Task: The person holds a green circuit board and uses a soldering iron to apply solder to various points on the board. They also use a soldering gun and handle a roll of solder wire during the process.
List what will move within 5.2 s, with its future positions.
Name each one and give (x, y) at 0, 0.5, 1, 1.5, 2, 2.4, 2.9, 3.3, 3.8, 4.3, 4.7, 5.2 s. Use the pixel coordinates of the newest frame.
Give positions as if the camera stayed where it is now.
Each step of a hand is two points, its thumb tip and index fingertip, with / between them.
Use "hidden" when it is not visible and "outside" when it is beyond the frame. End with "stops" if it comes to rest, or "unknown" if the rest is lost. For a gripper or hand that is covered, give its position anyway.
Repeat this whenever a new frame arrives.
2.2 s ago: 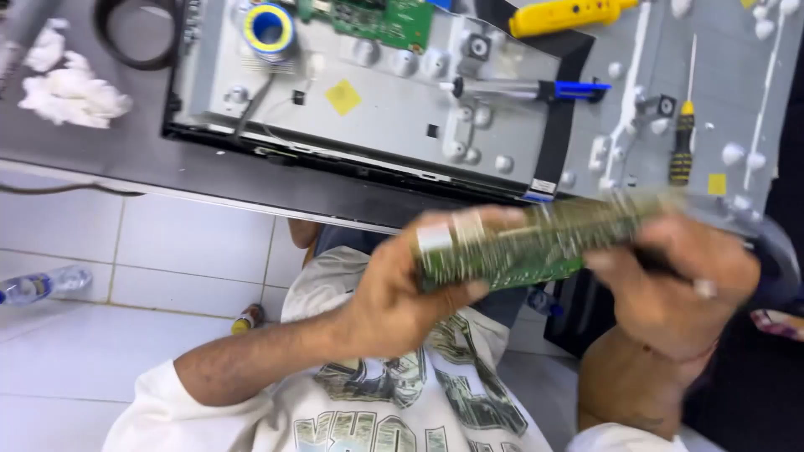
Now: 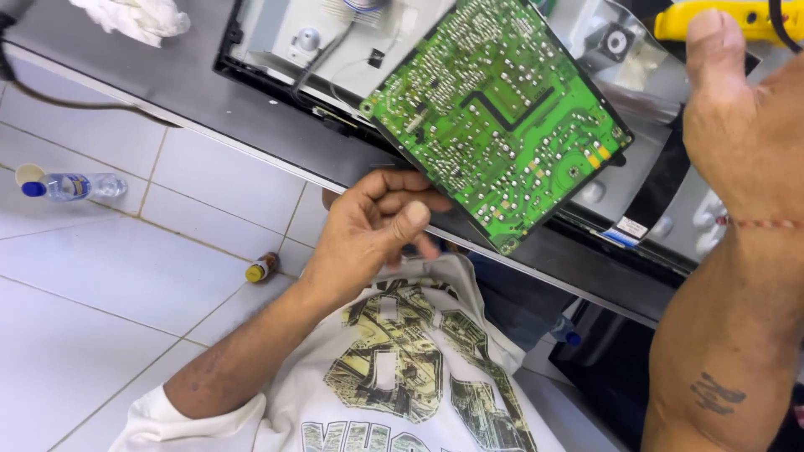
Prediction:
green circuit board: (496, 119) (505, 130) (505, 130) (505, 130) (506, 114) (521, 138) (525, 139) (526, 134) (530, 136) (529, 140) stops
grey-handled soldering iron: hidden hidden outside (670, 270) (763, 254) outside (731, 220) (712, 195) (680, 166) (684, 169) (689, 179) (679, 181)

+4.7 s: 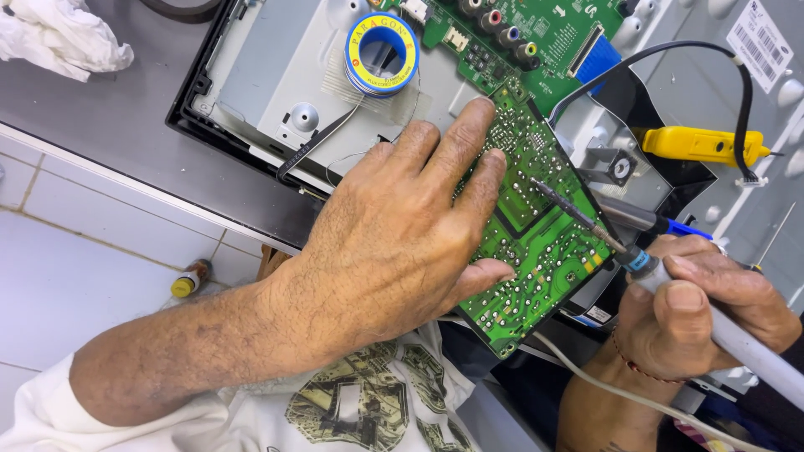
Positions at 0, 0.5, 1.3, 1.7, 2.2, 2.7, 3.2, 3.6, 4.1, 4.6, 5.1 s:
right hand: (678, 277)/(687, 277) (657, 284)/(674, 262) (660, 291)/(678, 262) (649, 305)/(662, 267) (654, 290)/(666, 277) (658, 288)/(669, 281) (672, 321)/(667, 270) (655, 291)/(671, 272) (662, 288)/(673, 281) (661, 297)/(681, 267) (654, 308)/(664, 268)

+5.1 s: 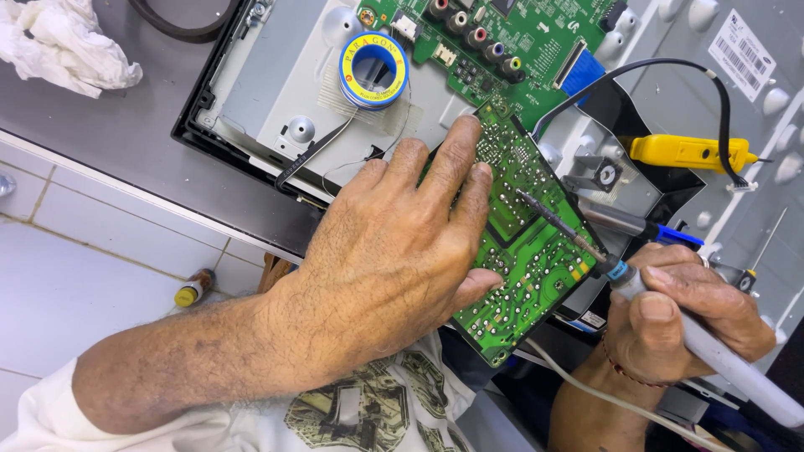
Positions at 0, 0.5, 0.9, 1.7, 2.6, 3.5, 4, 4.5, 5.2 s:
right hand: (648, 312)/(655, 272) (641, 306)/(652, 270) (644, 301)/(659, 273) (646, 287)/(661, 269) (644, 314)/(655, 272) (647, 285)/(655, 281) (644, 289)/(660, 279) (643, 316)/(654, 276) (650, 281)/(663, 282)

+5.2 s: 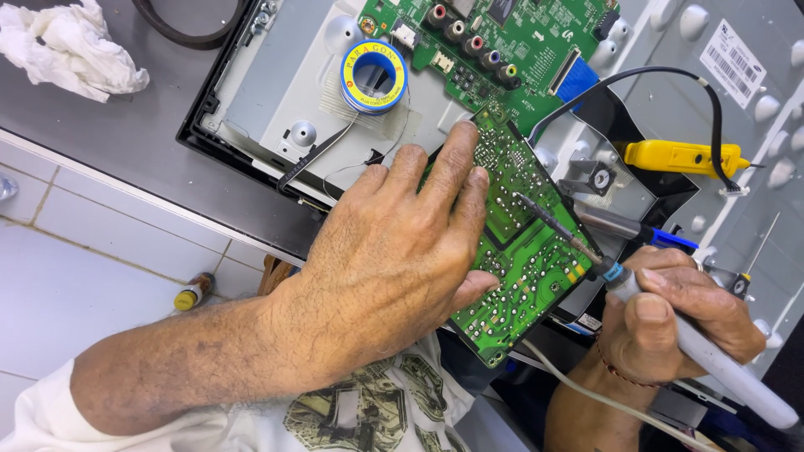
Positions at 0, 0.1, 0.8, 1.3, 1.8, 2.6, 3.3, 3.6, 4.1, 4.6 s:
green circuit board: (494, 232) (494, 233) (494, 233) (493, 234) (498, 237) (499, 217) stops
grey-handled soldering iron: (624, 282) (622, 283) (621, 282) (613, 290) (619, 312) (613, 302) (602, 292) stops
left hand: (491, 289)/(473, 171) (490, 287)/(472, 170) (490, 288)/(474, 172) (491, 288)/(470, 174) (492, 290)/(471, 170) (496, 276)/(474, 159) (493, 271)/(477, 154) (491, 274)/(478, 156) stops
right hand: (642, 284)/(655, 285) (640, 286)/(651, 284) (640, 289)/(651, 283) (627, 298)/(641, 290) (650, 331)/(652, 334) (641, 312)/(636, 309) (624, 296)/(624, 295) (624, 301)/(622, 298) stops

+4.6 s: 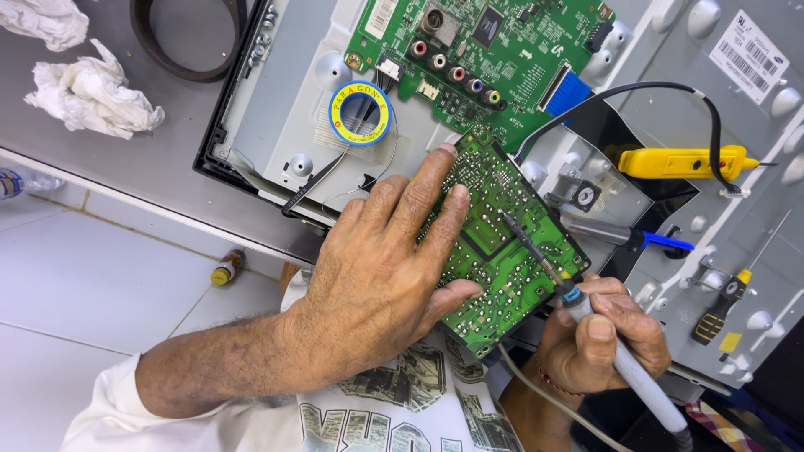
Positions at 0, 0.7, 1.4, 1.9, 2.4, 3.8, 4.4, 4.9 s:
right hand: (598, 318)/(600, 314) (598, 318)/(599, 316) (600, 319)/(599, 316) (594, 320)/(596, 317) (609, 324)/(606, 333) (600, 315)/(607, 308) stops

